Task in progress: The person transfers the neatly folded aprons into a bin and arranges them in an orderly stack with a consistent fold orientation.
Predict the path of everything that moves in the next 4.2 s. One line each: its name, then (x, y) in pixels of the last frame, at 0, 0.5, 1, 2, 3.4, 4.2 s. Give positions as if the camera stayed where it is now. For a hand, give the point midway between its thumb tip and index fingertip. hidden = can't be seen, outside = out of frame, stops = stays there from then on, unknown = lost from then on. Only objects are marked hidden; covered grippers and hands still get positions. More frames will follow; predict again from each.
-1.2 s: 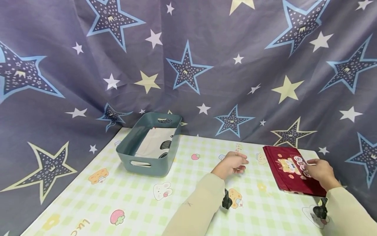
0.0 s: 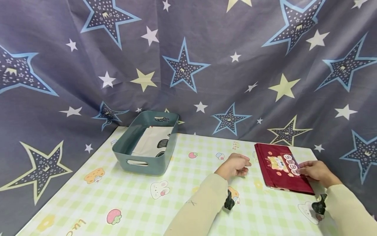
folded red apron with cartoon print: (282, 168) (269, 167) (266, 168) (266, 168) (243, 152) (225, 142)
left hand: (245, 162) (243, 163) (242, 163) (246, 162) (223, 148) (204, 138)
right hand: (292, 168) (280, 167) (276, 167) (271, 164) (252, 148) (238, 141)

